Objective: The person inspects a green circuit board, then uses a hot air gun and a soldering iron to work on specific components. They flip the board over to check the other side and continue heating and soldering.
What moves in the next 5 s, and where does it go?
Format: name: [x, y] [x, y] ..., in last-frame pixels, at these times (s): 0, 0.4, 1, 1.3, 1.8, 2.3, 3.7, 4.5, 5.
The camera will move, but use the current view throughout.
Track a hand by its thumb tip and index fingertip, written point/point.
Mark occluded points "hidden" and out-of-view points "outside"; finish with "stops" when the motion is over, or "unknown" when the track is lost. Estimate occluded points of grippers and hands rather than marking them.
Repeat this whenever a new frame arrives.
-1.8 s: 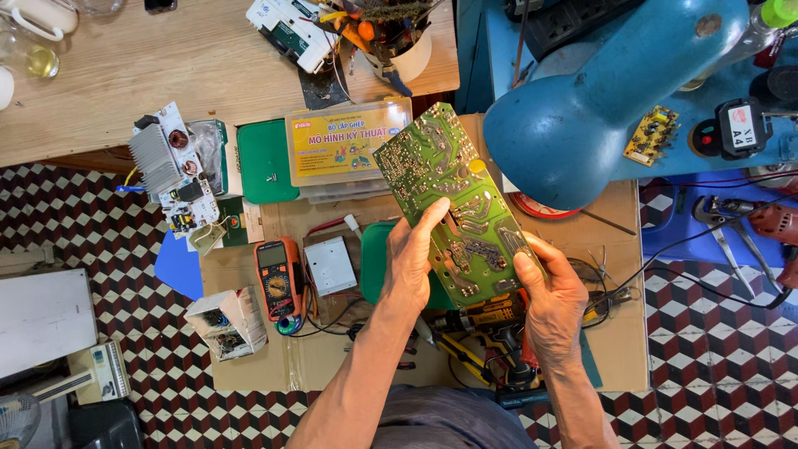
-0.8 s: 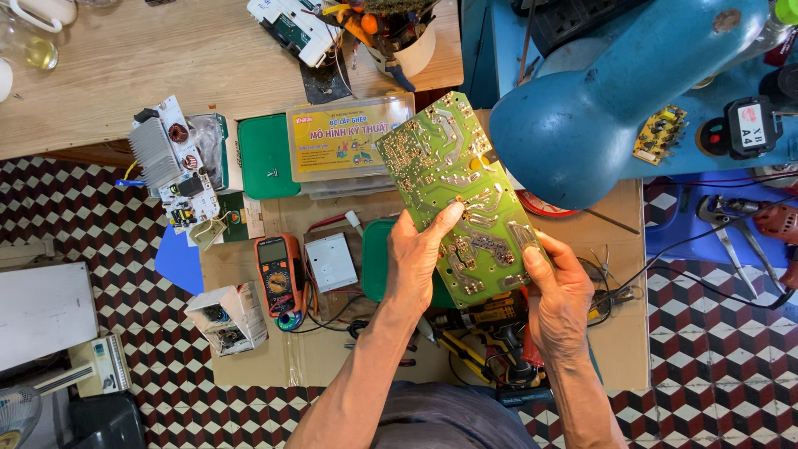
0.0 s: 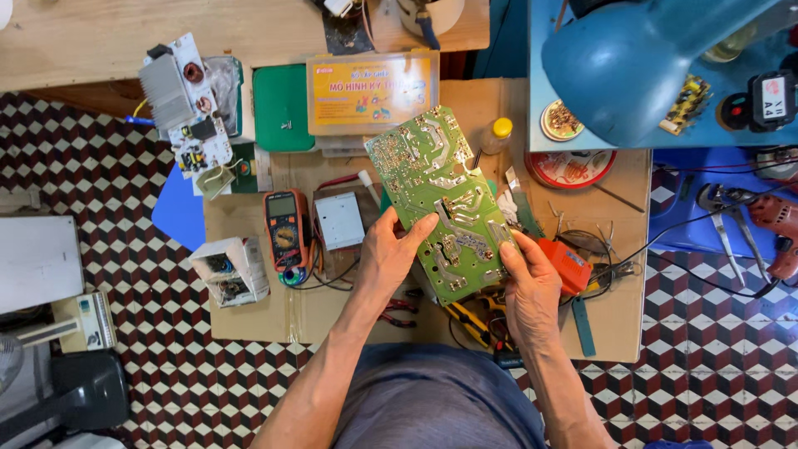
green circuit board: [441, 205] [419, 236] stops
orange soldering gun: [565, 268] [565, 268] [565, 268] [521, 301] [523, 351] [567, 320] [530, 316] [586, 285] [543, 314]
long beige desoldering pump: [394, 234] [394, 234] [394, 234] [394, 234] [391, 245] [318, 294] [391, 378] [237, 283] [278, 237]
left hand: [434, 219]/[424, 212] [412, 233]/[395, 240] [320, 249]/[328, 246] [360, 270]/[372, 284] [410, 248]/[382, 251] [338, 320]/[313, 300] [415, 390]/[410, 349] [262, 267]/[272, 250] [273, 218]/[299, 218]
right hand: [507, 249]/[504, 229] [476, 269]/[480, 257] [548, 308]/[566, 312] [540, 284]/[542, 288] [559, 336]/[558, 327] [550, 297]/[546, 301] [671, 371]/[608, 317] [584, 293]/[573, 283] [488, 335]/[496, 308]

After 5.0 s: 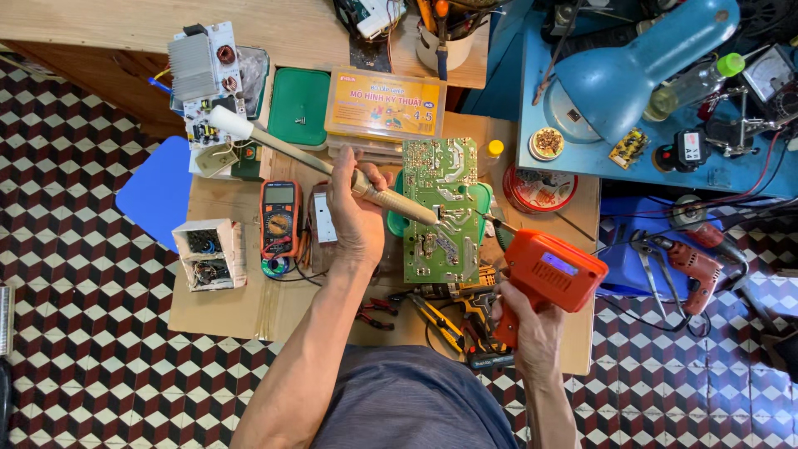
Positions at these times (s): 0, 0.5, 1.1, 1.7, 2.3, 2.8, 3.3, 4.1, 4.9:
orange soldering gun: [549, 274] [584, 244] [608, 197] [610, 208] [637, 224] [528, 272] [520, 267] stops
long beige desoldering pump: [343, 175] [349, 175] [373, 165] [369, 167] [336, 163] [329, 163] stops
left hand: [345, 155]/[359, 165] [356, 158]/[365, 167] [358, 164]/[376, 164] [352, 166]/[370, 166] [337, 156]/[349, 166] [346, 152]/[359, 168] [351, 154]/[361, 170] stops
right hand: [507, 286]/[510, 269] [543, 242]/[538, 241] [570, 193]/[566, 196] [569, 204]/[565, 208] [587, 225]/[586, 222] [489, 282]/[487, 279] [481, 276]/[485, 273] [478, 273]/[478, 282] [483, 274]/[486, 273]

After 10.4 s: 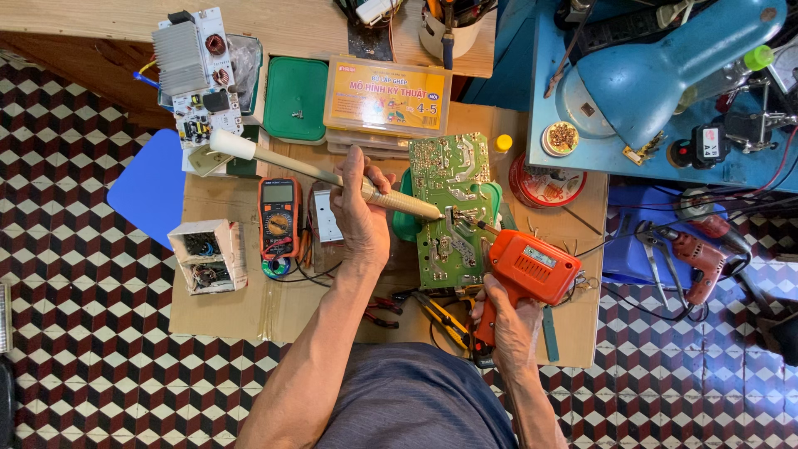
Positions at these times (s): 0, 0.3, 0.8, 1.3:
orange soldering gun: [530, 271] [537, 272] [617, 300] [563, 207]
long beige desoldering pump: [340, 182] [341, 181] [311, 193] [345, 259]
left hand: [354, 158]/[363, 170] [356, 157]/[365, 171] [319, 167]/[320, 180] [358, 247]/[346, 239]
right hand: [489, 281]/[490, 277] [498, 280]/[498, 275] [598, 291]/[588, 292] [545, 205]/[536, 220]

